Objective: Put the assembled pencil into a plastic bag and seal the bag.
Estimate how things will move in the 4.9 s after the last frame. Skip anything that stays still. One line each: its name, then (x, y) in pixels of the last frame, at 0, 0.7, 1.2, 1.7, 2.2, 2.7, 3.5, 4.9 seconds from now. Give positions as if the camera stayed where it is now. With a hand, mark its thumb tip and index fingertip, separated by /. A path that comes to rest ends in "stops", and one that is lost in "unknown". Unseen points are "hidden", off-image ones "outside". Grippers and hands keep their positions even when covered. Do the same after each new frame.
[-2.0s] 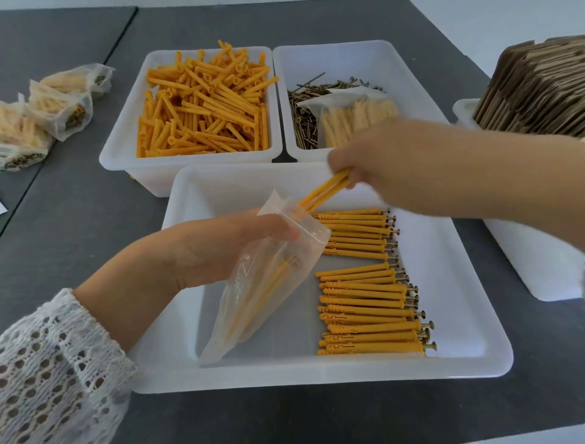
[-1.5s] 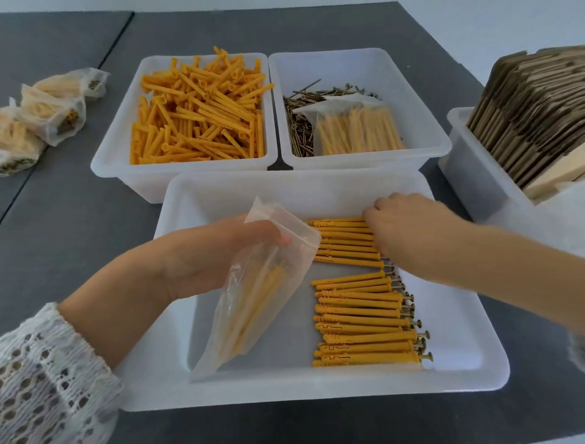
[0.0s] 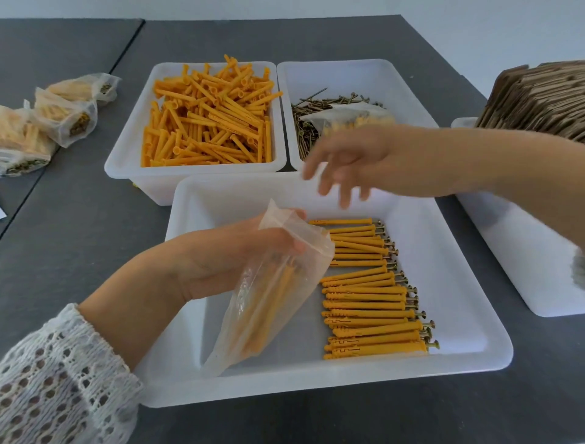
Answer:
bunch of yellow screw anchors: hidden hidden hidden (348, 232) (348, 237) (301, 232) hidden hidden
left hand: (294, 248)/(309, 220) (301, 245)/(310, 229) (307, 260)/(334, 226) (301, 252)/(316, 217) (303, 248)/(319, 215) (313, 266)/(331, 233) (301, 261)/(311, 213) (297, 260)/(310, 209)
right hand: (328, 182)/(303, 191) (385, 228)/(363, 223) (303, 219)/(275, 227) (361, 245)/(360, 223) (372, 236)/(362, 233) (320, 215)/(292, 218) (358, 248)/(361, 244) (363, 260)/(363, 255)

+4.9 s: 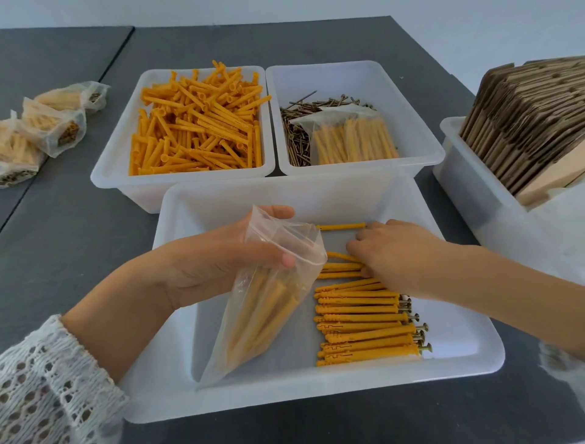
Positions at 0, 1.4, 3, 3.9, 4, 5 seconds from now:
clear zip plastic bag: (265, 293) (264, 289) (270, 277) (271, 267) (270, 265) (275, 262)
left hand: (285, 266)/(299, 214) (288, 267)/(296, 211) (289, 266)/(317, 212) (239, 261)/(239, 260) (230, 252)/(232, 238) (237, 226)/(238, 230)
right hand: (355, 263)/(355, 257) (354, 289)/(357, 275) (286, 191)/(268, 202) (326, 232)/(324, 228) (327, 231)/(325, 229) (293, 230)/(290, 213)

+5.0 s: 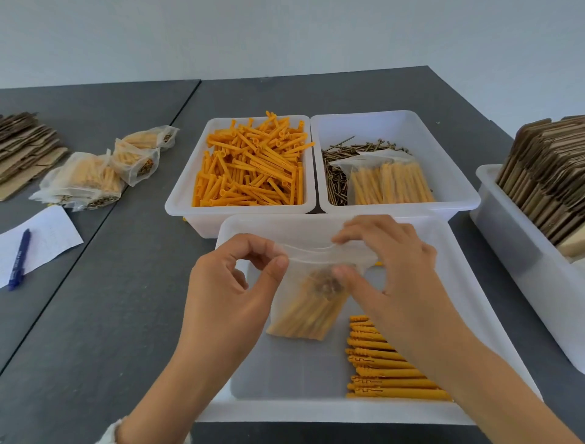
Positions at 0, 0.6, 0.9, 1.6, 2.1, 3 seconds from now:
clear zip plastic bag: (315, 291) (317, 296) (349, 266) (444, 189) (407, 184) (407, 184)
clear zip plastic bag: hidden hidden hidden outside outside (424, 295)
left hand: (285, 257)/(286, 261) (303, 249)/(303, 255) (342, 200)/(348, 207) (444, 170)/(449, 176) (584, 201)/outside (471, 257)/(396, 267)
right hand: (333, 264)/(331, 249) (341, 261)/(352, 268) (401, 246)/(415, 259) outside outside (479, 264)/(457, 272)

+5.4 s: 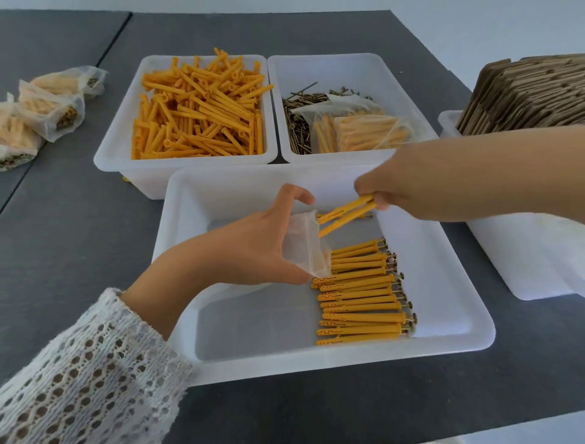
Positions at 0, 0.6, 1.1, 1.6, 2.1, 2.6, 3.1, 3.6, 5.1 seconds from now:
clear zip plastic bag: (291, 255) (279, 235) (278, 237) (281, 237) (274, 231) (265, 224) (266, 228) (265, 225) (268, 229)
bunch of yellow screw anchors: hidden (341, 255) (342, 235) (335, 208) hidden hidden hidden hidden hidden
bunch of yellow screw anchors: hidden hidden hidden (346, 253) (346, 253) (336, 248) (336, 201) hidden hidden
left hand: (313, 277)/(315, 202) (307, 240)/(297, 171) (301, 245)/(298, 178) (306, 248)/(304, 178) (310, 225)/(295, 148) (298, 213)/(276, 149) (301, 225)/(282, 162) (296, 206)/(272, 148) (306, 220)/(284, 155)
right hand: (365, 190)/(380, 208) (358, 259)/(350, 246) (362, 240)/(361, 240) (349, 209)/(358, 231) (291, 184)/(314, 200) (345, 244)/(348, 245) (372, 199)/(345, 191) (335, 145)/(320, 166) (294, 182)/(273, 186)

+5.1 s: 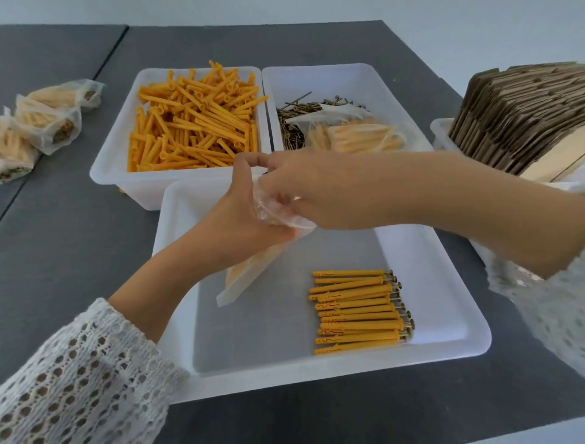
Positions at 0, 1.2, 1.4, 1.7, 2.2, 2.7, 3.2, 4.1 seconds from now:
clear zip plastic bag: (263, 240) (270, 241) (270, 242) (271, 243) (271, 241) (270, 245) stops
bunch of yellow screw anchors: hidden (353, 196) (295, 184) hidden hidden hidden hidden hidden
bunch of yellow screw anchors: hidden hidden hidden (354, 283) (342, 286) (366, 200) hidden hidden
left hand: (301, 230)/(278, 167) (303, 233)/(284, 165) (303, 232)/(285, 167) (301, 232)/(282, 165) (304, 233)/(285, 165) (304, 236)/(286, 167) (306, 238)/(289, 166) (305, 238)/(290, 164)
right hand: (289, 193)/(267, 198) (397, 175)/(374, 189) (335, 162)/(325, 173) (345, 171)/(321, 180) (359, 294)/(352, 285) (397, 197)/(377, 202) (364, 196)/(338, 201) (399, 168)/(389, 178)

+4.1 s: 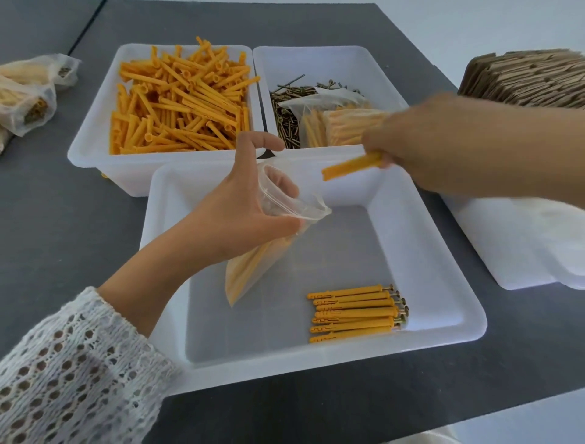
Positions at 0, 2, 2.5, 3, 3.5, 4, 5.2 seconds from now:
clear zip plastic bag: (271, 232) (270, 225) (272, 226) (272, 225) (269, 232) (258, 250) (258, 252)
bunch of yellow screw anchors: hidden (358, 312) (352, 311) (342, 298) (295, 191) hidden hidden
bunch of yellow screw anchors: hidden hidden hidden hidden (351, 297) (351, 297) (305, 198)
left hand: (302, 224)/(286, 146) (297, 211)/(274, 139) (299, 215)/(278, 140) (297, 216)/(280, 142) (301, 219)/(281, 146) (282, 204)/(303, 206) (287, 200)/(299, 211)
right hand: (398, 152)/(388, 162) (341, 141)/(314, 157) (374, 315)/(378, 302) (361, 291)/(358, 290) (304, 177)/(278, 193) (364, 318)/(353, 292) (316, 179)/(316, 192)

